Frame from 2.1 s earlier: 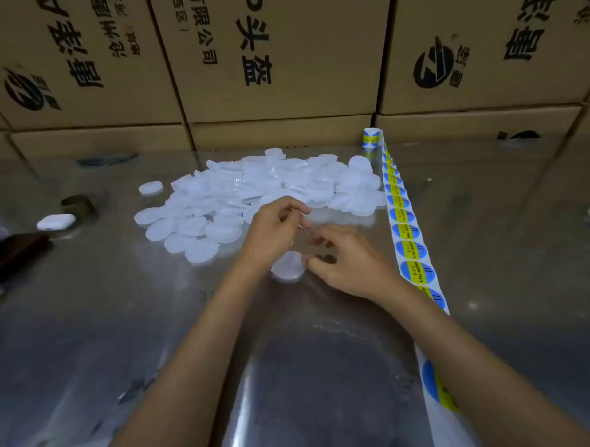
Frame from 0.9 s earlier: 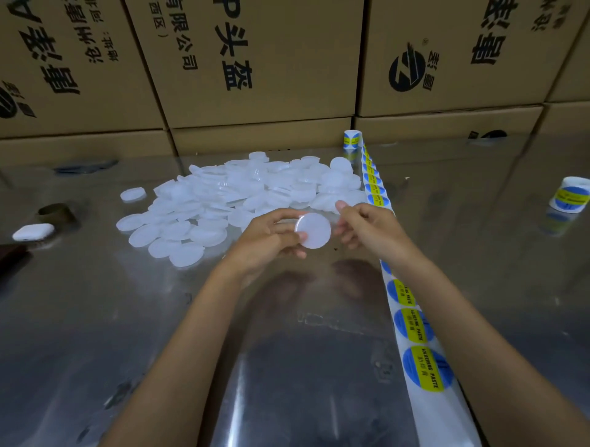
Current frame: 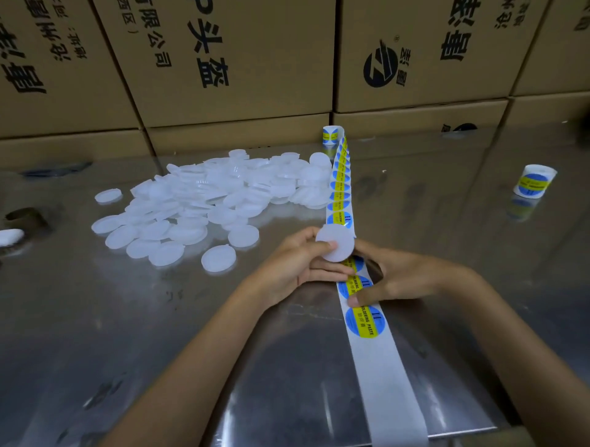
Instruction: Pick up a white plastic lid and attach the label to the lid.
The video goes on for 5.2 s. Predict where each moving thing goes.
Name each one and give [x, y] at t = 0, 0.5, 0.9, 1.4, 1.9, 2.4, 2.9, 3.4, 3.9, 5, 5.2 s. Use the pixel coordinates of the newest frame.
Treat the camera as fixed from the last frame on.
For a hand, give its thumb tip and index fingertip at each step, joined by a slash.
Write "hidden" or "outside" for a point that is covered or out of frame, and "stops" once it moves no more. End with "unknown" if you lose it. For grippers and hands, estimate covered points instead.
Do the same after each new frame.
white plastic lid: [335, 242] [314, 228] [309, 229] [312, 232] [304, 229] [306, 228] [306, 228] [305, 217] [318, 228] [314, 222] [311, 222]
long strip of round labels: [355, 286] [337, 272] [334, 271] [336, 273] [354, 273] stops
round blue and yellow label: [365, 320] [338, 288] [335, 278] [335, 272] [316, 216] [308, 225] [308, 227] [306, 217] [318, 227] [314, 222] [311, 222]
left hand: [336, 244]/[339, 242] [314, 228]/[317, 224] [308, 230]/[312, 225] [313, 234]/[317, 228] [302, 224]/[309, 208] [295, 222]/[307, 210] [298, 223]/[307, 210] [298, 213]/[306, 202] [322, 241]/[316, 208] [314, 223]/[308, 206] [309, 215]/[299, 212]
right hand: [345, 299]/[327, 251] [335, 283]/[333, 253] [331, 276]/[331, 262] [335, 268]/[340, 263] [312, 220]/[321, 208] [303, 229]/[313, 215] [299, 228]/[312, 219] [297, 221]/[329, 232] [330, 210]/[340, 239] [324, 206]/[344, 244] [297, 235]/[321, 241]

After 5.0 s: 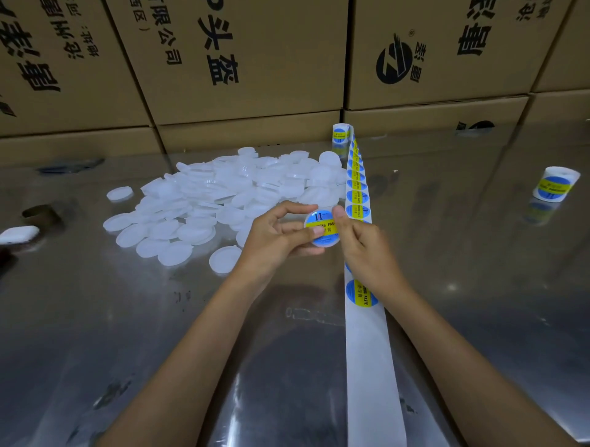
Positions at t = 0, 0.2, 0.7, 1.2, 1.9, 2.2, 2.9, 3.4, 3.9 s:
white plastic lid: [323, 228] [320, 228] [330, 243] [321, 226] [401, 199] [449, 216] [452, 221] stops
white plastic lid: [243, 238] [243, 238] [243, 238] [243, 238] [243, 238] [243, 238] [264, 236] [317, 228] [321, 240]
long strip of round labels: [359, 285] [359, 285] [359, 285] [359, 285] [359, 285] [359, 285] [359, 285] [359, 285] [377, 284]
round blue and yellow label: [323, 228] [320, 228] [330, 243] [321, 226] [401, 198] [450, 215] stops
round blue and yellow label: [361, 293] [361, 293] [361, 293] [361, 293] [361, 293] [361, 293] [361, 293] [361, 293] [378, 296]
left hand: [322, 227]/[317, 209] [318, 218]/[307, 215] [314, 225]/[328, 225] [318, 224]/[316, 205] [304, 235]/[309, 237] [310, 232]/[311, 241] [266, 241]/[265, 235] [299, 219]/[312, 221] [316, 229]/[323, 232]
right hand: [333, 210]/[353, 249] [305, 240]/[330, 245] [325, 224]/[335, 255] [324, 218]/[348, 248] [396, 206]/[382, 219] [433, 218]/[431, 215] [386, 217]/[375, 212] [324, 230]/[327, 221] [367, 286]/[356, 260]

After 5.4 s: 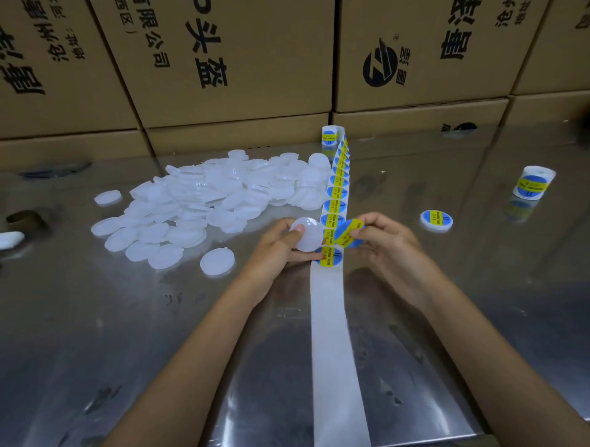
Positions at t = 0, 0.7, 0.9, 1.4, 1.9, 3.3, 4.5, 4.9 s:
white plastic lid: [306, 234] [295, 223] [298, 224] [308, 224] [306, 220] [300, 227] [299, 225] [306, 223]
long strip of round labels: [327, 269] [334, 279] stops
round blue and yellow label: [348, 232] [310, 220] [309, 223] [311, 224] [307, 218] [300, 227] [299, 226] [306, 223]
left hand: [301, 229]/[309, 231] [287, 214]/[297, 204] [288, 214]/[299, 205] [295, 216]/[306, 204] [293, 215]/[302, 199] [297, 211]/[288, 215] [300, 213]/[302, 206] [307, 224]/[308, 207]
right hand: [350, 236]/[351, 230] [307, 222]/[314, 214] [304, 223]/[312, 216] [305, 222]/[314, 217] [301, 220]/[326, 206] [290, 242]/[324, 245] [302, 218]/[323, 249] [315, 216]/[325, 248]

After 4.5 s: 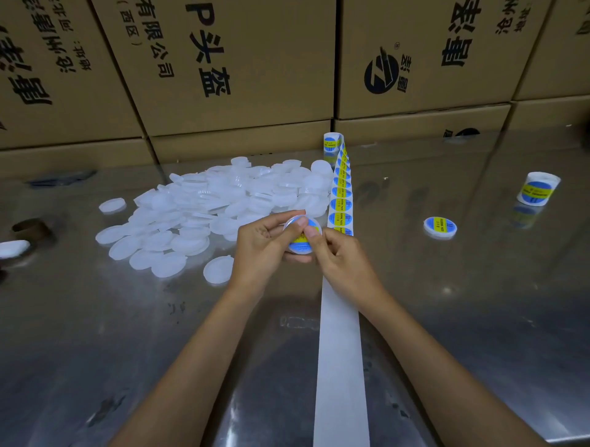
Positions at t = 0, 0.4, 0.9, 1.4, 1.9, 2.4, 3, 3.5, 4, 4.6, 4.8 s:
white plastic lid: [302, 234] [309, 232] [308, 242] [312, 239] [316, 235] [399, 207] [412, 226] [415, 235] stops
white plastic lid: [218, 270] [218, 270] [218, 270] [218, 270] [218, 270] [218, 270] [218, 270] [243, 257] [270, 244] [294, 243] [297, 241]
round blue and yellow label: [302, 234] [309, 232] [308, 242] [312, 239] [316, 235] [398, 206] [407, 220] [415, 232] stops
left hand: [303, 221]/[305, 214] [310, 232]/[311, 215] [299, 225]/[307, 225] [312, 239]/[311, 219] [302, 226]/[309, 218] [307, 249]/[309, 226] [290, 247]/[306, 238] [245, 264]/[239, 247] [267, 227]/[283, 228] [295, 246]/[306, 224] [303, 252]/[307, 222]
right hand: [305, 226]/[326, 257] [318, 223]/[328, 256] [303, 235]/[325, 253] [325, 219]/[327, 250] [325, 223]/[335, 259] [395, 216]/[378, 225] [403, 232]/[401, 222] [365, 227]/[354, 229] [289, 261]/[297, 231] [342, 262]/[340, 242] [333, 271]/[334, 251]

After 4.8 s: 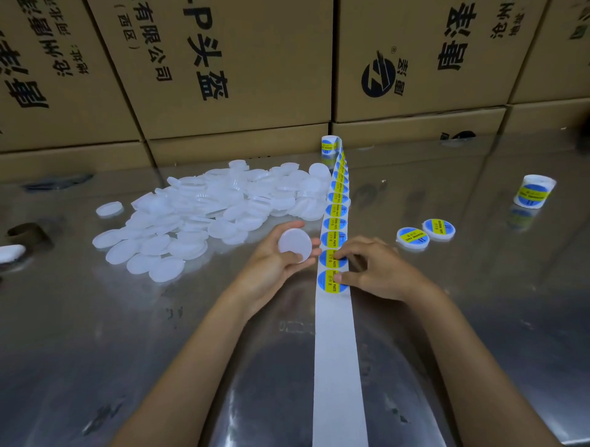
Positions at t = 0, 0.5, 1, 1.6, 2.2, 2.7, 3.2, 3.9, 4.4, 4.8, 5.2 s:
white plastic lid: [295, 245] [305, 252] [301, 252] [300, 239] [319, 242] [313, 234] [319, 234] [318, 243] [321, 250] [306, 237] [314, 241]
long strip of round labels: [333, 293] [326, 297] [333, 289] [350, 294] stops
round blue and yellow label: [332, 281] [326, 286] [327, 270] [324, 237] [323, 239] [313, 232] [319, 234] [318, 242] [321, 250] [306, 236] [314, 241]
left hand: [301, 255]/[305, 226] [300, 264]/[316, 235] [306, 261]/[314, 236] [291, 225]/[306, 213] [311, 230]/[325, 215] [311, 229]/[321, 208] [321, 244]/[315, 208] [300, 220]/[317, 222] [327, 258]/[325, 226] [313, 234]/[299, 225] [306, 225]/[311, 222]
right hand: [332, 275]/[332, 255] [325, 279]/[326, 263] [328, 265]/[327, 258] [317, 242]/[325, 228] [312, 242]/[324, 231] [307, 239]/[337, 236] [337, 226]/[334, 247] [302, 244]/[329, 255] [334, 224]/[343, 263] [300, 245]/[329, 261] [317, 233]/[336, 264]

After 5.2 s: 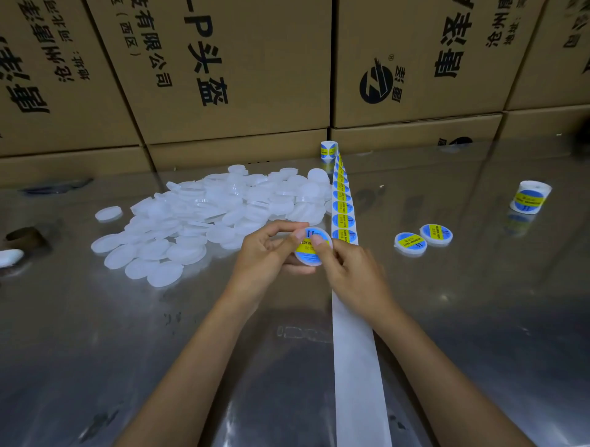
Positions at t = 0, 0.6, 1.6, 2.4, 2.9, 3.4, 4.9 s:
white plastic lid: [313, 246] [311, 243] [405, 238] stops
white plastic lid: hidden hidden hidden [300, 220] [308, 239] [323, 243] [331, 241]
long strip of round labels: [345, 304] [345, 304] [345, 304] [345, 304] [349, 291] [345, 289] [362, 293]
round blue and yellow label: [313, 246] [311, 242] [405, 235] [405, 240] stops
round blue and yellow label: hidden hidden [348, 273] [348, 273] [343, 275] [340, 273] [335, 241]
left hand: [304, 231]/[309, 228] [307, 249]/[307, 227] [295, 252]/[306, 247] [297, 213]/[293, 215] [297, 235]/[305, 237] [312, 236]/[313, 248] [317, 242]/[332, 235]
right hand: [315, 238]/[334, 269] [313, 239]/[323, 268] [395, 243]/[388, 235] [371, 230]/[362, 228] [340, 277]/[340, 254] [337, 278]/[339, 263] [330, 242]/[339, 230]

